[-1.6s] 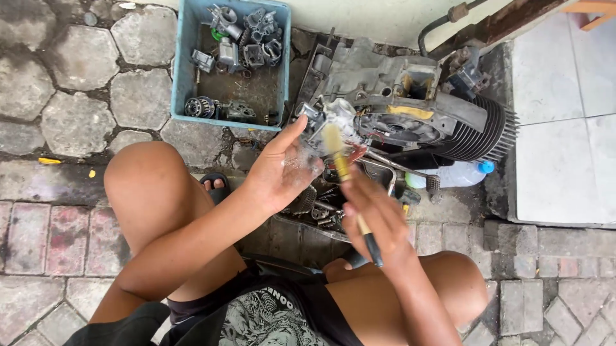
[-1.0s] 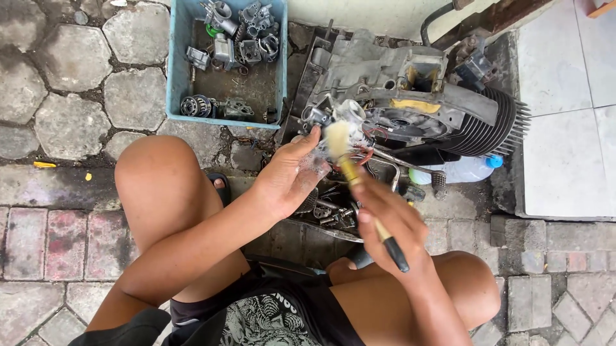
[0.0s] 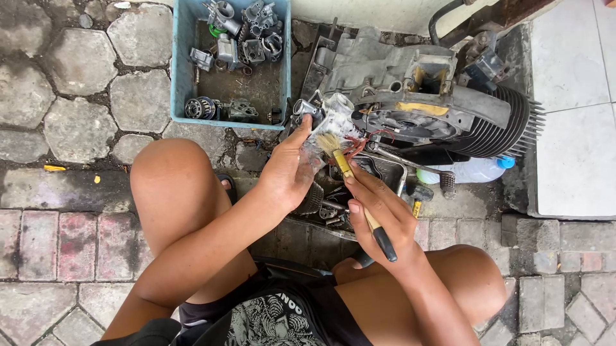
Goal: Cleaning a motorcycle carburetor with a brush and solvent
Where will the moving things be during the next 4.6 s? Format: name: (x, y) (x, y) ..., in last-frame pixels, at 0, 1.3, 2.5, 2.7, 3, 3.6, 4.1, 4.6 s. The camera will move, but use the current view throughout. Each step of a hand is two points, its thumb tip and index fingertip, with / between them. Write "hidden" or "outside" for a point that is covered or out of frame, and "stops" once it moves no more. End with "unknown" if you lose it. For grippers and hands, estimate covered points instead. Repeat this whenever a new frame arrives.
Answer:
silver carburetor with red hose: (328, 122) (323, 117) (329, 129) (332, 131) (334, 134) (335, 137) (326, 126) (324, 126)
wooden paintbrush with black tip: (357, 195) (347, 191) (347, 198) (349, 193) (342, 193) (345, 195) (351, 202) (343, 207)
left hand: (305, 121)/(316, 128) (304, 107)/(309, 119) (312, 118)/(320, 128) (316, 121)/(323, 132) (321, 123)/(321, 135) (322, 125)/(320, 137) (307, 117)/(315, 125) (300, 122)/(312, 130)
right hand: (346, 208)/(336, 190) (334, 194)/(330, 181) (340, 198)/(337, 191) (343, 194)/(341, 189) (344, 202)/(336, 192) (342, 203)/(337, 195) (341, 201)/(335, 198) (337, 208)/(329, 202)

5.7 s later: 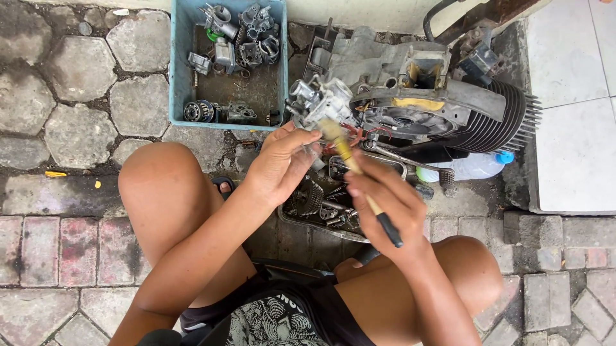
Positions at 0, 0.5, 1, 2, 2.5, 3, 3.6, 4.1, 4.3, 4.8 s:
silver carburetor with red hose: (323, 106) (329, 96) (334, 95) (334, 95) (325, 95) (316, 105) (315, 122) (303, 141) (301, 137) (321, 141)
wooden paintbrush with black tip: (360, 183) (364, 185) (352, 174) (362, 173) (360, 179) (374, 186) (398, 176) (390, 188) (385, 186) (378, 195)
left hand: (317, 136)/(313, 126) (314, 133)/(321, 113) (297, 128)/(323, 102) (295, 131)/(327, 100) (274, 125)/(320, 98) (258, 97)/(302, 108) (275, 97)/(288, 101) (273, 101)/(293, 112) (271, 107)/(300, 116) (315, 118)/(325, 126)
right hand: (349, 191)/(338, 186) (362, 183)/(356, 179) (350, 182)/(341, 175) (358, 181)/(348, 169) (351, 183)/(345, 176) (375, 198)/(374, 187) (410, 186)/(406, 172) (404, 181)/(397, 180) (391, 183)/(385, 187) (377, 192)/(373, 193)

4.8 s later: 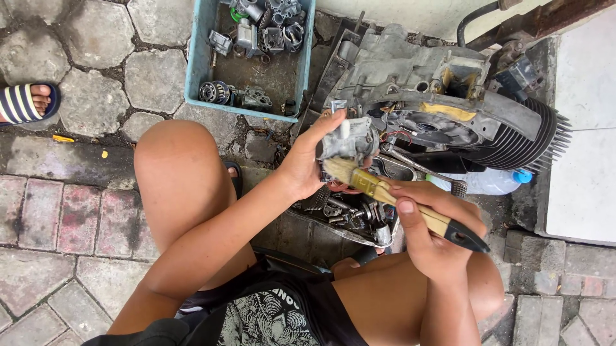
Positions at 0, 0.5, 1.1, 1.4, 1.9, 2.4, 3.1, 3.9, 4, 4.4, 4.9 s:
silver carburetor with red hose: (346, 139) (342, 149) (341, 155) (336, 162) (343, 153) (335, 147) (338, 139) (338, 133) (339, 134) (337, 138) (334, 134)
wooden paintbrush with black tip: (400, 202) (390, 217) (376, 217) (379, 219) (424, 196) (414, 215) (396, 212) (388, 211) (385, 214) (378, 211) (389, 210)
left hand: (344, 115)/(350, 124) (350, 126)/(341, 129) (356, 123)/(349, 134) (351, 131)/(351, 139) (342, 132)/(362, 140) (324, 121)/(360, 119) (323, 115)/(365, 118) (329, 116)/(330, 122) (334, 118)/(338, 123) (342, 121)/(342, 127) (353, 129)/(345, 132)
right hand: (400, 199)/(395, 199) (369, 212)/(379, 210) (357, 210)/(374, 211) (368, 219)/(381, 215) (405, 196)/(408, 206) (400, 205)/(404, 213) (382, 210)/(387, 213) (368, 201)/(375, 186) (363, 201)/(371, 189) (361, 195)/(368, 189) (367, 197)/(371, 185)

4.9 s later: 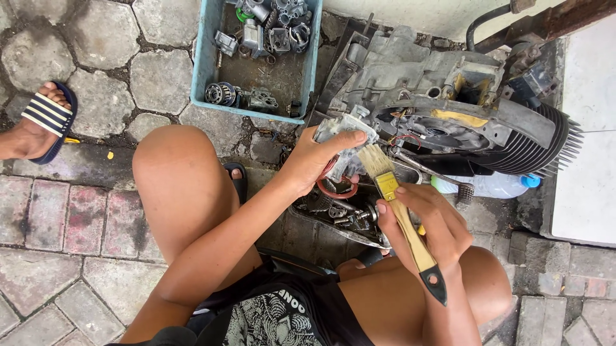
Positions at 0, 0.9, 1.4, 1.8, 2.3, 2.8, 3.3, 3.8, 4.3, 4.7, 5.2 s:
wooden paintbrush with black tip: (402, 219) (411, 223) (399, 234) (407, 233) (413, 220) (401, 227) (404, 221) (408, 227) (402, 228) (388, 231) (392, 228)
left hand: (365, 136)/(355, 137) (359, 146)/(357, 149) (363, 146)/(355, 144) (365, 148)/(358, 145) (366, 149)/(359, 145) (366, 143)/(363, 139) (368, 144)/(363, 143) (365, 147)/(361, 140) (360, 144)/(359, 135) (359, 140)/(354, 137) (360, 138)/(355, 140)
right hand: (380, 205)/(384, 194) (393, 209)/(401, 203) (377, 221)/(380, 212) (383, 220)/(389, 210) (393, 210)/(399, 197) (378, 213)/(383, 197) (384, 210)/(394, 192) (389, 215)/(401, 203) (379, 220)/(391, 203) (367, 218)/(367, 204) (378, 218)/(382, 200)

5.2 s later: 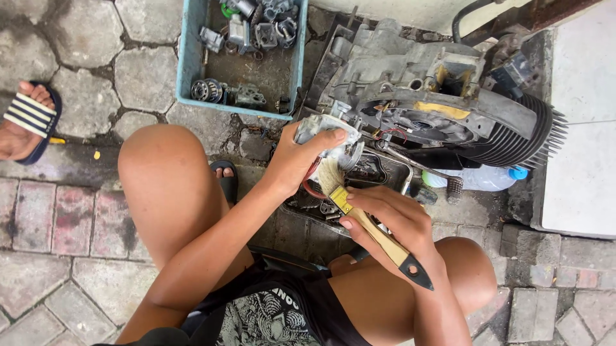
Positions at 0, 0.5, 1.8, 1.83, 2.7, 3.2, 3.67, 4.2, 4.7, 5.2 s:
silver carburetor with red hose: (329, 140) (325, 134) (327, 142) (326, 141) (322, 140) (334, 149) (337, 142) (337, 138) (339, 142) (343, 142)
wooden paintbrush with black tip: (371, 223) (372, 210) (356, 224) (360, 226) (364, 225) (375, 222) (384, 204) (391, 194) (396, 198) (385, 208)
left hand: (341, 133)/(337, 136) (338, 124)/(332, 123) (334, 137)/(331, 122) (334, 138)/(332, 122) (321, 127)/(326, 118) (323, 125)/(340, 128) (319, 114)/(342, 123) (323, 114)/(338, 117) (327, 122)/(339, 119) (336, 122)/(341, 112)
right hand: (357, 214)/(360, 195) (349, 202)/(350, 189) (339, 204)/(334, 194) (341, 204)/(334, 192) (347, 207)/(336, 191) (357, 204)/(346, 193) (371, 183)/(362, 170) (370, 182)/(361, 165) (367, 188)/(356, 174) (344, 196)/(342, 175)

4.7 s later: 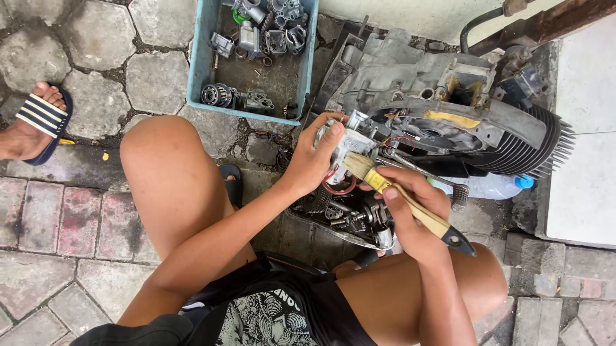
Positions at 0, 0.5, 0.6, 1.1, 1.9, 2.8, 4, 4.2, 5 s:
silver carburetor with red hose: (349, 146) (355, 145) (355, 147) (360, 137) (363, 149) (372, 156) (356, 157) (352, 155) (341, 167)
wooden paintbrush with black tip: (407, 202) (395, 212) (403, 207) (404, 210) (423, 219) (417, 232) (404, 232) (400, 233) (381, 244)
left hand: (339, 126)/(350, 123) (349, 126)/(353, 117) (353, 128)/(356, 119) (355, 125)/(356, 115) (362, 138)/(359, 125) (370, 142)/(372, 135) (348, 138)/(351, 130) (343, 137)/(347, 130) (329, 146)/(333, 143)
right hand: (378, 192)/(367, 177) (354, 199)/(352, 178) (360, 194)/(356, 173) (374, 190)/(370, 173) (383, 192)/(380, 172) (380, 202)/(375, 182) (370, 204)/(366, 183) (361, 208)/(354, 188) (348, 223)/(337, 201)

